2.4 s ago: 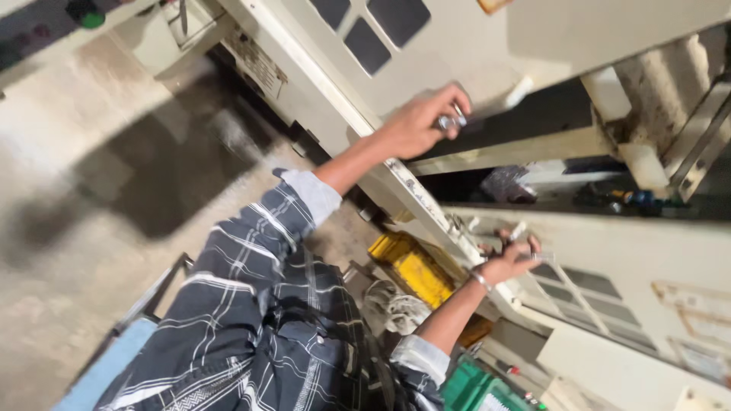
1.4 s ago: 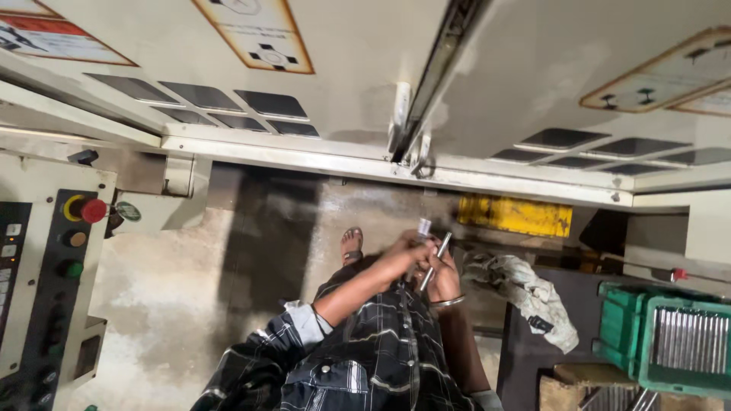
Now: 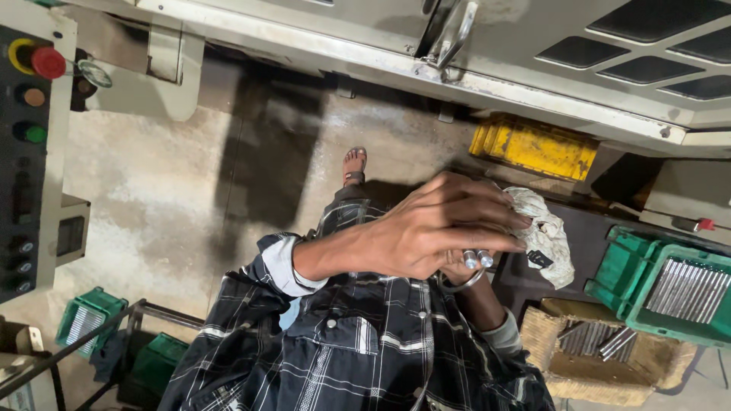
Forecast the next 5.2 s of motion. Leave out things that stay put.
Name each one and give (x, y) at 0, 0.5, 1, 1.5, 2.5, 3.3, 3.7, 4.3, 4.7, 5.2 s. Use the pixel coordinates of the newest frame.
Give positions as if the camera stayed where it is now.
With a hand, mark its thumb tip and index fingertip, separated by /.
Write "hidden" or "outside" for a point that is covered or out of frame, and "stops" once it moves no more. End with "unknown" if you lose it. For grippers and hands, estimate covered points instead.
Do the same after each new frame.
pair of shiny steel rods: (477, 259) (473, 237) (506, 242) (525, 261) (528, 281) (542, 275) (553, 220) (560, 210) (544, 212) (564, 212)
dirty white rag: (541, 232) (541, 232) (541, 232) (541, 232) (595, 214) (580, 191) stops
small black gauge: (538, 259) (538, 259) (538, 259) (644, 224) hidden hidden hidden hidden hidden hidden
slotted silver gauge plate: hidden hidden hidden (665, 207) (665, 207) (612, 143) (652, 206) hidden hidden hidden
left hand: (470, 233)/(514, 243) (460, 215)/(512, 222) (521, 161)/(514, 156) (522, 191)/(552, 172) (531, 229)/(558, 222) (565, 116)/(573, 114) (565, 187)/(564, 190) (572, 193)/(565, 195) (571, 183)/(567, 177) (577, 183)/(571, 181)
right hand: (448, 224)/(441, 206) (439, 225)/(447, 200) (495, 241)/(492, 236) (518, 257)/(516, 254) (523, 274)/(522, 272) (546, 272)/(532, 268) (546, 214)/(537, 218) (554, 204)/(546, 205) (541, 204)/(538, 210) (562, 205)/(544, 209)

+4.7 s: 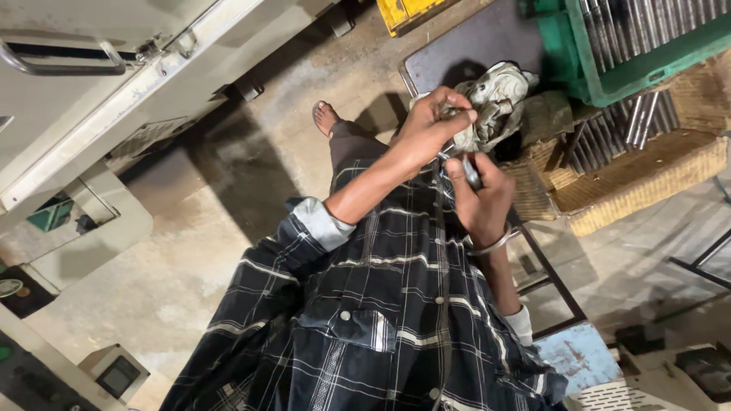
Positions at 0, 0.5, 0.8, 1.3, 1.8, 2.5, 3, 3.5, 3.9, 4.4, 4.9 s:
pair of shiny steel rods: (463, 168) (466, 165) (465, 159) (469, 169) (449, 171) (456, 155) (459, 194) (458, 156) (466, 152) (454, 179) (456, 146)
left hand: (472, 117)/(469, 110) (475, 115)/(474, 112) (473, 121)/(473, 116) (469, 137)/(472, 123) (478, 131)/(477, 118) (468, 110)/(469, 104) (454, 89)/(451, 83) (475, 116)/(474, 110) (477, 114)/(476, 113) (424, 83)/(422, 70) (457, 98)/(459, 98)
right hand: (451, 163)/(458, 167) (454, 163)/(447, 173) (453, 156)/(440, 167) (450, 157)/(449, 162) (418, 168)/(445, 168) (443, 155)/(436, 157) (450, 186)/(449, 182) (447, 152)/(443, 160) (452, 150)/(453, 158) (445, 169)/(446, 168) (446, 146)/(438, 149)

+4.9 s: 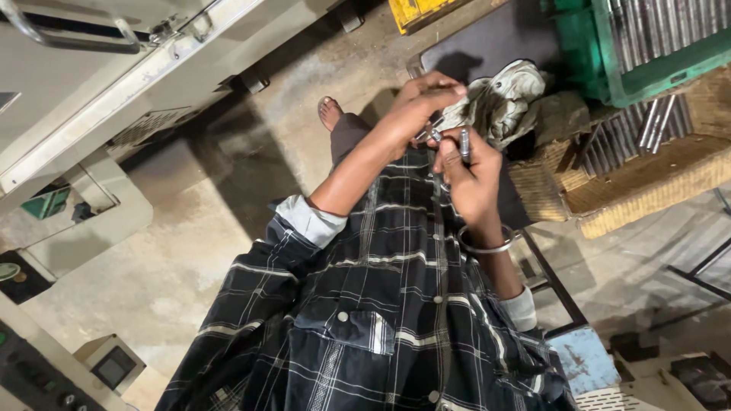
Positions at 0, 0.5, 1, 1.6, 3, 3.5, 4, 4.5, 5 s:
pair of shiny steel rods: (455, 140) (460, 137) (453, 138) (464, 148) (474, 186) (479, 198) (483, 153) (481, 151) (475, 152)
slotted silver gauge plate: hidden (452, 123) hidden hidden (417, 174) (428, 193) (460, 134) (458, 135) (455, 143)
left hand: (457, 93)/(459, 94) (474, 101)/(471, 97) (468, 99)/(469, 97) (464, 87)/(464, 81) (461, 186)/(464, 164) (469, 161)/(459, 166) (485, 93)/(477, 112) (483, 98)/(480, 106) (489, 104)/(487, 101)
right hand: (444, 140)/(436, 143) (448, 133)/(448, 137) (443, 139)/(451, 135) (455, 151)/(456, 151) (475, 169)/(484, 179) (463, 189)/(481, 178) (473, 154)/(478, 142) (464, 153)/(472, 146) (467, 152)/(464, 148)

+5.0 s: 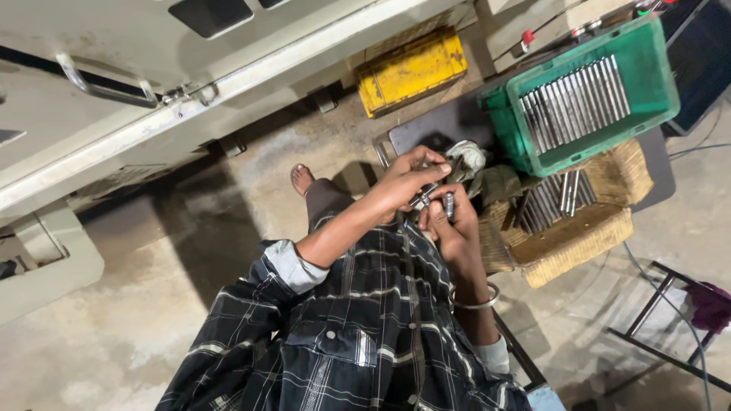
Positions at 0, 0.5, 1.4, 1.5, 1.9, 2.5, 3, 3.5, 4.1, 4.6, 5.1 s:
pair of shiny steel rods: (439, 201) (441, 198) (441, 204) (448, 209) (457, 216) (463, 183) (435, 183) (435, 187) (457, 231) (438, 189) (432, 187)
slotted silver gauge plate: (421, 195) (420, 194) hidden hidden hidden hidden (428, 177) (431, 180) (426, 179) (423, 178) (438, 152)
left hand: (447, 166)/(445, 165) (445, 168)/(447, 163) (435, 161)/(430, 147) (440, 161)/(436, 147) (462, 174)/(461, 165) (427, 150)/(429, 154) (441, 159)/(441, 164) (449, 165)/(449, 160) (439, 149)/(440, 148) (446, 154)/(448, 157) (447, 167)/(446, 168)
right hand: (432, 201)/(430, 198) (433, 199)/(430, 196) (428, 197)/(434, 194) (433, 198)/(439, 197) (447, 207)/(454, 205) (474, 184)/(450, 175) (428, 189)/(436, 185) (425, 192)/(437, 193) (452, 225)/(456, 227) (433, 191)/(434, 190) (426, 189)/(430, 193)

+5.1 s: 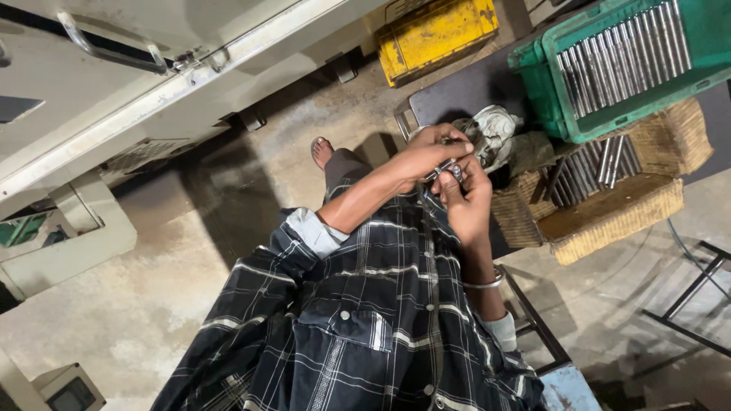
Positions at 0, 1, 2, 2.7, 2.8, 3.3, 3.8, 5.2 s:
pair of shiny steel rods: (449, 170) (544, 171) (600, 66) (600, 70) (601, 69) hidden hidden hidden
dirty white rag: (491, 135) (491, 135) (491, 135) (491, 135) (491, 135) (491, 135) (480, 125) (268, 232)
small black gauge: hidden (445, 96) (381, 136) (382, 138) (381, 139) (377, 135) (419, 116) hidden
slotted silver gauge plate: (455, 133) (478, 95) (494, 84) (494, 84) (494, 84) (494, 84) (494, 84) hidden
left hand: (467, 147)/(466, 148) (450, 103)/(447, 83) (387, 122)/(388, 123) (386, 124)/(389, 123) (385, 125)/(387, 124) (382, 122)/(385, 121) (421, 115)/(425, 114) (251, 193)/(278, 164)
right hand: (443, 171)/(447, 176) (552, 162)/(562, 147) (586, 81)/(594, 61) (582, 84)/(598, 70) (588, 94)/(610, 69) (583, 85)/(582, 67) (480, 154)/(494, 127) (240, 194)/(241, 134)

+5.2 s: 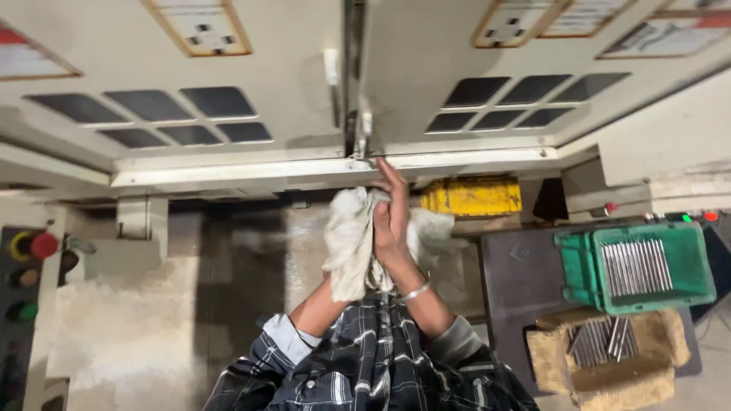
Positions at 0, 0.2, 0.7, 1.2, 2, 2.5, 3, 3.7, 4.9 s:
cream sliding machine door with windows: (194, 63) (194, 63) (194, 63) (194, 63) (194, 63) (194, 63) (194, 63) (194, 63) outside
cream sliding machine door with windows: (525, 57) (525, 57) (525, 57) (525, 57) (525, 57) (525, 57) (525, 57) (525, 57) outside
dirty white rag: (365, 240) (316, 238) (291, 234) (340, 199) (325, 205) (357, 198) (308, 205) (418, 197) (503, 243)
left hand: (344, 206)/(372, 194) (312, 224)/(320, 198) (279, 196)/(289, 198) (330, 175)/(323, 161) (304, 192)/(296, 178) (351, 175)/(366, 177) (338, 193)/(357, 188) (412, 204)/(414, 157) (359, 73)/(356, 60)
right hand: (383, 205)/(383, 165) (317, 232)/(313, 188) (304, 243)/(303, 218) (341, 230)/(335, 211) (378, 207)/(359, 204) (356, 222)/(363, 207) (274, 207)/(279, 161) (412, 202)/(411, 183) (380, 113)/(382, 116)

